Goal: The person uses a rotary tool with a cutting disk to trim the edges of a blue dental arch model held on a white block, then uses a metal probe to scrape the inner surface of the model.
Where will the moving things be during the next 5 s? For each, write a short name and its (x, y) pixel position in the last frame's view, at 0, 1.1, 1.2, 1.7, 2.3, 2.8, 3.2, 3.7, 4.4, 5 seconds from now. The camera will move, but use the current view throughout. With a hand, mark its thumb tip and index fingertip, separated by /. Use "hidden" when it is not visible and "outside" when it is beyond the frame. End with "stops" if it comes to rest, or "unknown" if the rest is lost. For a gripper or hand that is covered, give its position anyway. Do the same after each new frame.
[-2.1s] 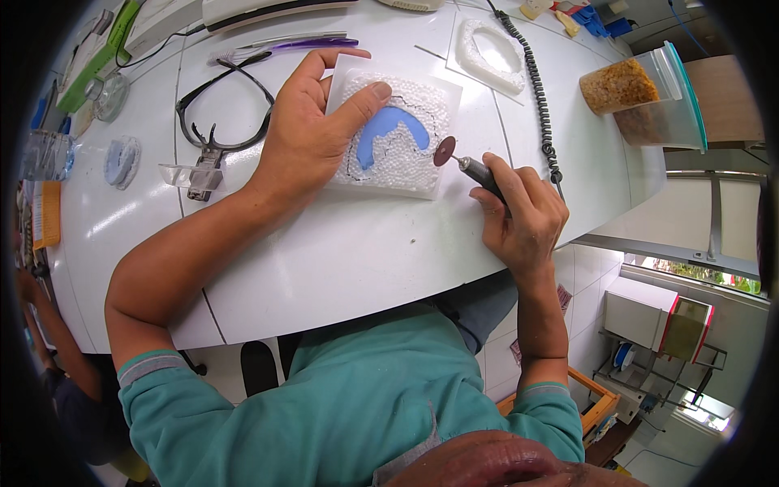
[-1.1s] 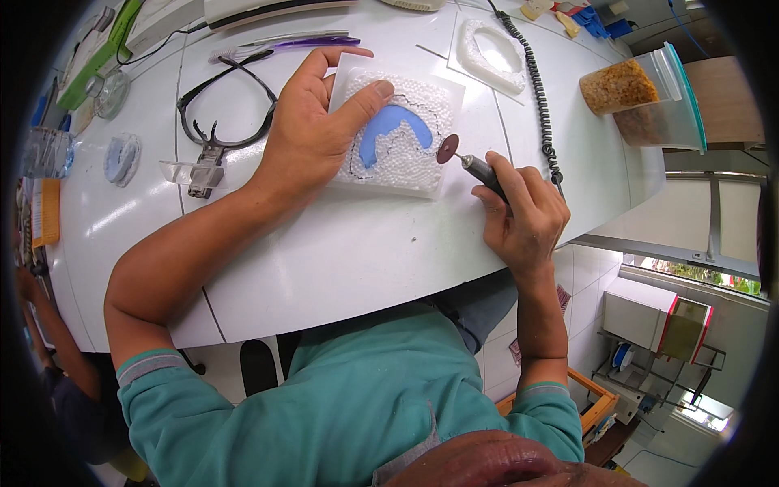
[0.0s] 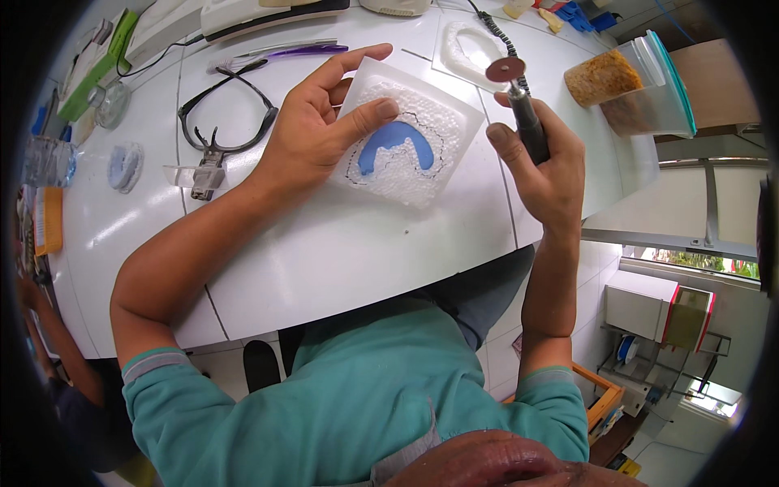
blue dental arch model on white block: (402, 136) (396, 116) (397, 117) (399, 112) (398, 114) stops
rotary tool with cutting disk: (526, 118) (518, 149) (512, 157) (481, 173) (476, 172) (476, 171) (475, 172) (475, 171) (478, 170) (483, 167)
left hand: (396, 104)/(387, 54) (383, 100)/(393, 89) (382, 101)/(391, 92) (381, 104)/(388, 96) unknown
right hand: (491, 124)/(511, 105) (506, 151)/(515, 153) (497, 160)/(512, 161) (460, 179)/(499, 183) (456, 181)/(497, 185) (454, 181)/(495, 185) (454, 182)/(496, 186) (455, 181)/(497, 186) (456, 179)/(497, 184) (461, 174)/(498, 179)

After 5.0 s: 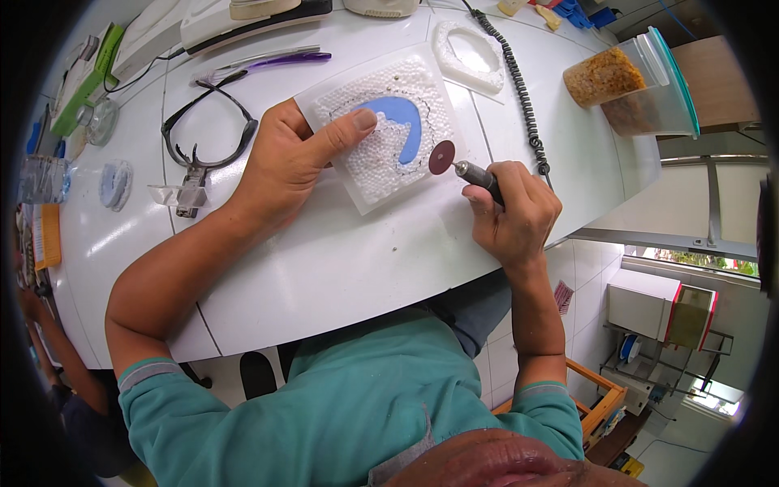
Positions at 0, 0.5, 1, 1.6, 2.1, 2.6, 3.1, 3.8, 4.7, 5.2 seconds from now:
blue dental arch model on white block: (382, 129) (382, 129) (382, 129) (383, 130) (384, 130) (384, 128) (385, 127) (383, 131) (393, 138) (392, 142)
rotary tool with cutting disk: (476, 175) (475, 174) (476, 173) (477, 172) (477, 174) (475, 176) (475, 176) (476, 177) (476, 207) (466, 198)
right hand: (452, 184)/(493, 187) (452, 183)/(494, 188) (452, 182)/(494, 186) (453, 181)/(493, 187) (453, 182)/(493, 188) (452, 184)/(493, 190) (452, 183)/(494, 190) (452, 184)/(494, 189) (453, 217)/(496, 206) (442, 210)/(490, 206)

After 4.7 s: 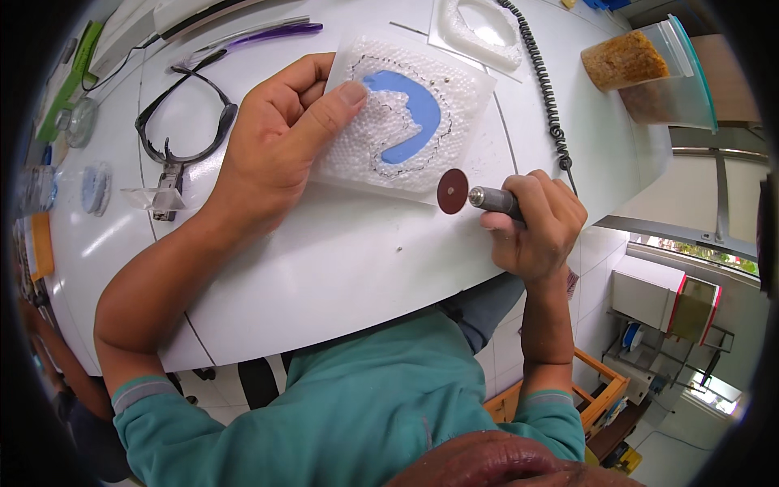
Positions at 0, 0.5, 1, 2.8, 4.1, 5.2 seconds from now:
rotary tool with cutting disk: (493, 200) (481, 188) hidden (492, 178) hidden (494, 166)
right hand: (469, 211)/(515, 198) (455, 203)/(508, 198) unknown

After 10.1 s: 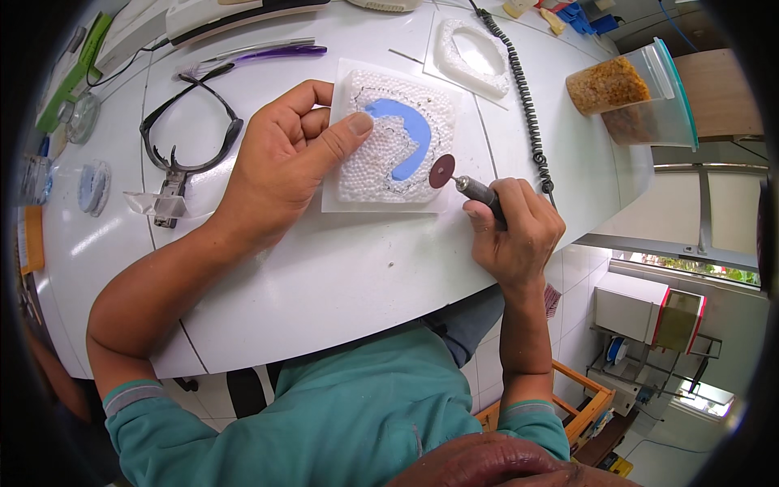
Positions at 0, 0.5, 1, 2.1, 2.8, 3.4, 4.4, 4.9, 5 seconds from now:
blue dental arch model on white block: (392, 139) (392, 136) (391, 137) (384, 163) (382, 163) (384, 161) (384, 161) (384, 164) (383, 175)

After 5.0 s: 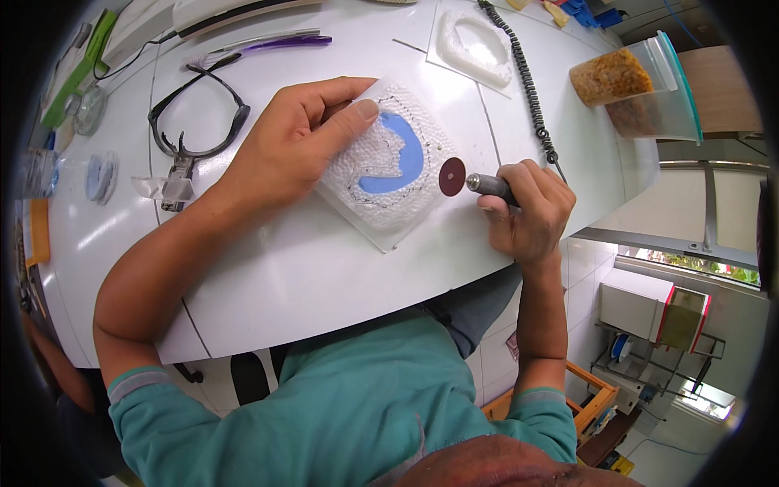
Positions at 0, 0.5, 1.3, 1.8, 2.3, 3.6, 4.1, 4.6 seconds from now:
blue dental arch model on white block: (387, 159) (385, 164) (384, 166) (383, 167) (396, 164) (387, 125) stops
rotary tool with cutting disk: (489, 185) (479, 189) (477, 190) (475, 190) (540, 155) (478, 161) stops
right hand: (466, 193)/(508, 189) (458, 201)/(501, 194) (456, 203)/(500, 194) (454, 202)/(499, 195) (492, 159)/(518, 153) (466, 165)/(496, 173) stops

